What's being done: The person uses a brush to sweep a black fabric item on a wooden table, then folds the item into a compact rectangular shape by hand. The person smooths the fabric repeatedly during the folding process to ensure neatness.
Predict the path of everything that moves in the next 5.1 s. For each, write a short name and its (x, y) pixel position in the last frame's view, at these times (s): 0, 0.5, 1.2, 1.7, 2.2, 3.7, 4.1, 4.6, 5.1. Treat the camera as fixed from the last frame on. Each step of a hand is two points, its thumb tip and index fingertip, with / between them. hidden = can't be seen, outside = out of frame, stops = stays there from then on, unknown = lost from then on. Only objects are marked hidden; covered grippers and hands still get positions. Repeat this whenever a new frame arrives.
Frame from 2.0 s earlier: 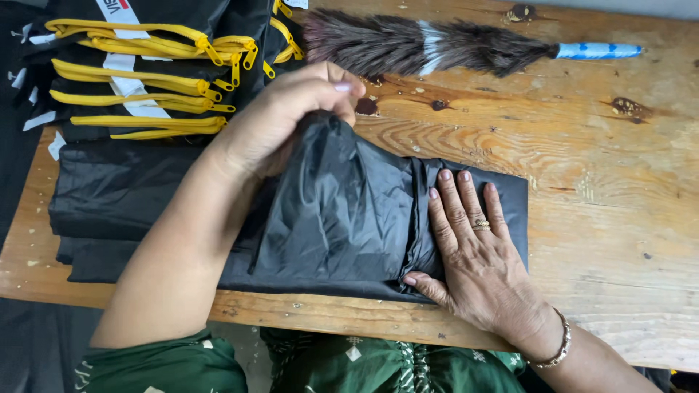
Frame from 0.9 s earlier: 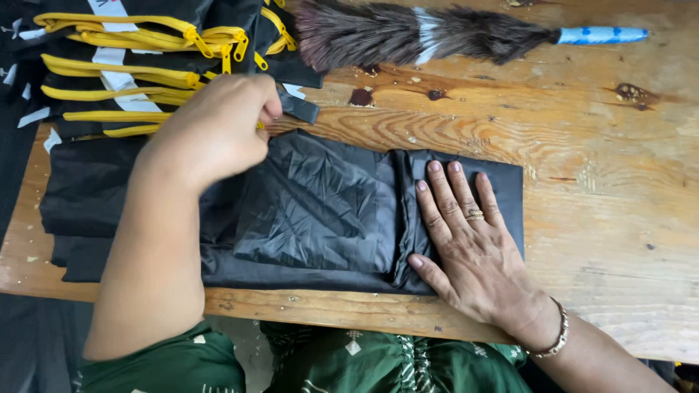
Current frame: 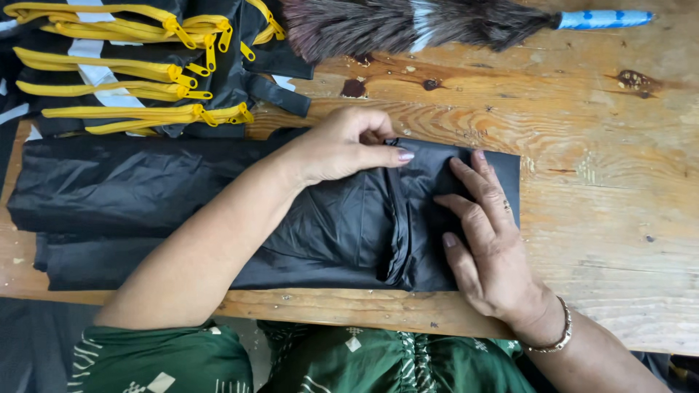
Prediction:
left hand: (408, 160)/(388, 154) (392, 156)/(366, 153) (401, 232)/(358, 249) (406, 272)/(380, 280) (400, 265)/(370, 277) (434, 272)/(408, 159) (420, 280)/(398, 159) (418, 282)/(394, 160) (423, 277)/(398, 159)
right hand: (450, 235)/(436, 202) (431, 232)/(429, 193) (421, 236)/(416, 179) (421, 235)/(418, 179) (423, 232)/(418, 179) (410, 244)/(423, 180) (415, 244)/(423, 178) (473, 194)/(509, 135) (488, 186)/(517, 139)

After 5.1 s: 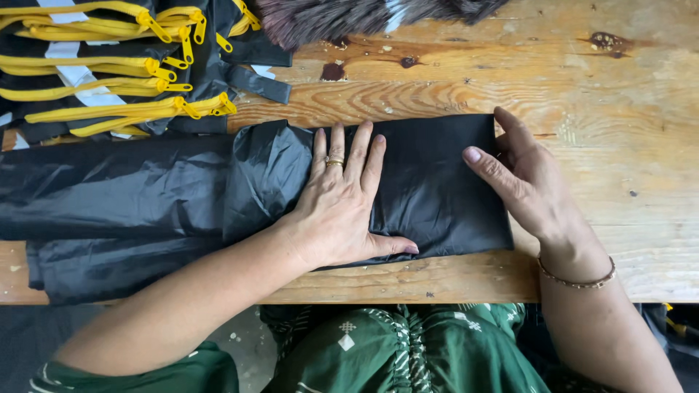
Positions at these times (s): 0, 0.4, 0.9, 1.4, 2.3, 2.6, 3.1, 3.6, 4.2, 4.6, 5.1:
black nylon fabric item: (253, 201) (252, 199) (255, 201) (253, 201) (271, 192) (273, 194) (274, 196) (275, 199) (279, 197) (276, 202) (280, 203)
left hand: (414, 252)/(380, 136) (418, 231)/(379, 135) (429, 199)/(395, 123) (431, 193)/(393, 118) (448, 268)/(434, 133) (373, 260)/(433, 148) (398, 219)/(415, 180) (432, 222)/(446, 182) (455, 231)/(472, 173) (384, 231)/(469, 156) (483, 220)/(493, 189)
right hand: (469, 155)/(495, 109) (452, 270)/(448, 149) (489, 241)/(470, 173) (476, 224)/(480, 174) (502, 246)/(502, 173) (496, 249)/(508, 174) (458, 239)/(519, 175) (440, 250)/(529, 176) (445, 257)/(540, 191) (517, 248)/(504, 204) (527, 241)/(513, 202)

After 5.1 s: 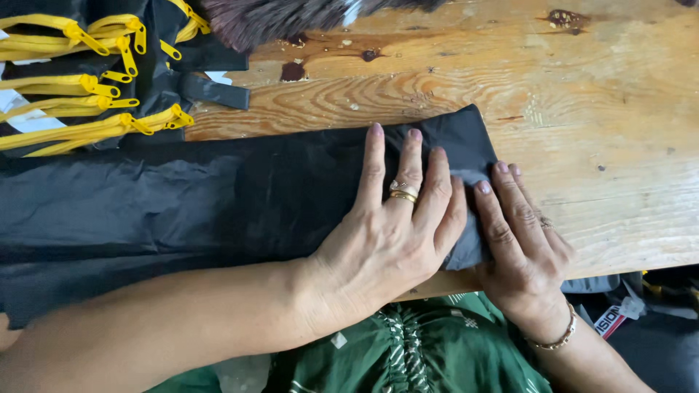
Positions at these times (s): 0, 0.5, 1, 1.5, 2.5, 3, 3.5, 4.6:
black nylon fabric item: (240, 214) (251, 209) (248, 210) (239, 215) (235, 221) (237, 221) (242, 219) (264, 204)
left hand: (450, 210)/(458, 177) (419, 203)/(424, 194) (405, 208)/(408, 195) (354, 247)/(347, 149) (368, 167)/(343, 129) (353, 203)/(343, 163) (382, 207)/(440, 162) (446, 164)/(439, 148)
right hand: (498, 225)/(481, 187) (498, 248)/(467, 201) (424, 239)/(426, 156) (389, 223)/(392, 147) (384, 227)/(390, 150) (388, 232)/(392, 151) (484, 238)/(466, 125) (617, 215)/(526, 95)

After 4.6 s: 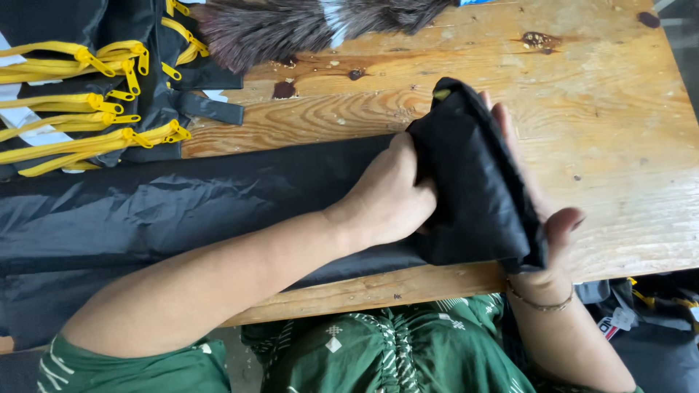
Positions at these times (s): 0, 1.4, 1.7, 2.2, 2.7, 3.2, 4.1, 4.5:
black nylon fabric item: (253, 218) (231, 231) (215, 238) (213, 246) (218, 244) (221, 246) (237, 244) (263, 236)
left hand: (427, 180)/(421, 165) (342, 246)/(339, 224) (343, 237)/(342, 245) (342, 257)/(336, 252) (383, 256)/(348, 231) (378, 254)/(362, 219) (376, 241)/(377, 194) (368, 255)/(354, 198)
right hand: (559, 225)/(490, 117) (387, 223)/(383, 152) (372, 223)/(372, 152) (353, 234)/(358, 166) (363, 241)/(355, 170) (373, 159)/(386, 138) (374, 252)/(391, 178) (382, 256)/(399, 188)

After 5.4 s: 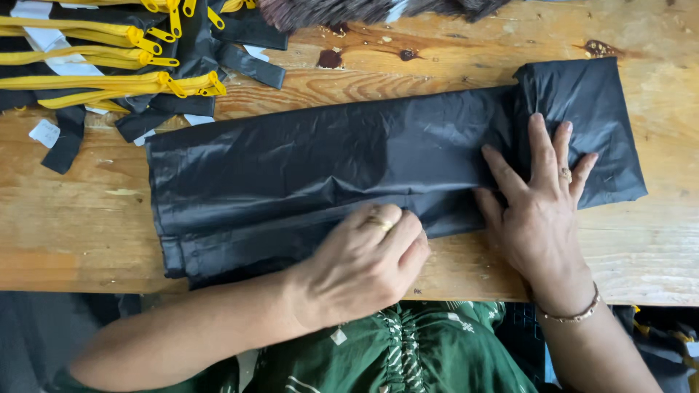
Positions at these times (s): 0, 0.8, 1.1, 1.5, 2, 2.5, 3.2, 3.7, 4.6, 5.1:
black nylon fabric item: (395, 172) (401, 162) (397, 168) (398, 176) (400, 177) (398, 181) (395, 183) (392, 192) (489, 182) (495, 190)
left hand: (421, 240)/(417, 225) (388, 222)/(411, 191) (391, 229)/(403, 193) (386, 210)/(399, 197) (408, 244)/(401, 222) (396, 236)/(395, 245) (452, 298)/(433, 236) (336, 239)/(351, 214) (415, 287)/(438, 233) (485, 292)/(446, 227)
right hand: (478, 195)/(483, 151) (503, 203)/(483, 172) (513, 206)/(473, 183) (505, 203)/(473, 190) (509, 206)/(474, 189) (440, 251)/(454, 184) (468, 228)/(461, 192) (464, 240)/(457, 201) (454, 277)/(469, 242) (506, 264)/(506, 261)

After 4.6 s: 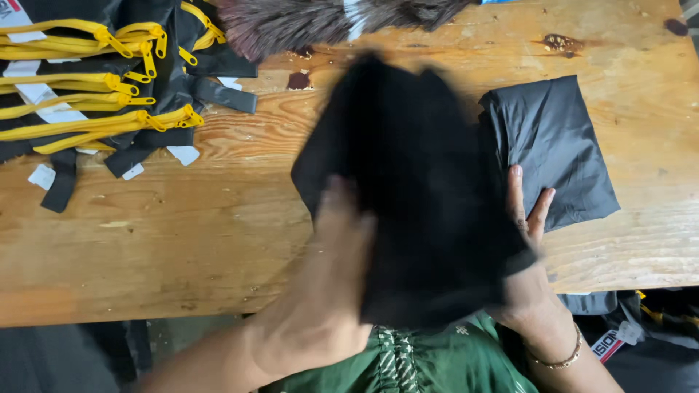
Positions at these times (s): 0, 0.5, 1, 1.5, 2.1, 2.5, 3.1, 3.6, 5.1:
black nylon fabric item: (453, 180) (460, 187) (458, 194) (453, 195) (451, 198) (433, 193) (427, 199) (425, 197) (435, 191)
left hand: (385, 289)/(401, 234) (450, 287)/(419, 229) (438, 268)/(481, 208) (474, 262)/(486, 211) (471, 260)/(484, 209) (470, 242)/(467, 172) (437, 220)/(464, 128) (431, 215)/(456, 131) (427, 172)/(456, 145)
right hand: (436, 277)/(448, 240) (480, 259)/(482, 256) (501, 222)/(532, 155) (533, 203)/(530, 159) (502, 205)/(504, 167) (481, 168)/(462, 138) (474, 174)/(443, 139) (472, 233)/(483, 203) (473, 118)/(481, 43)

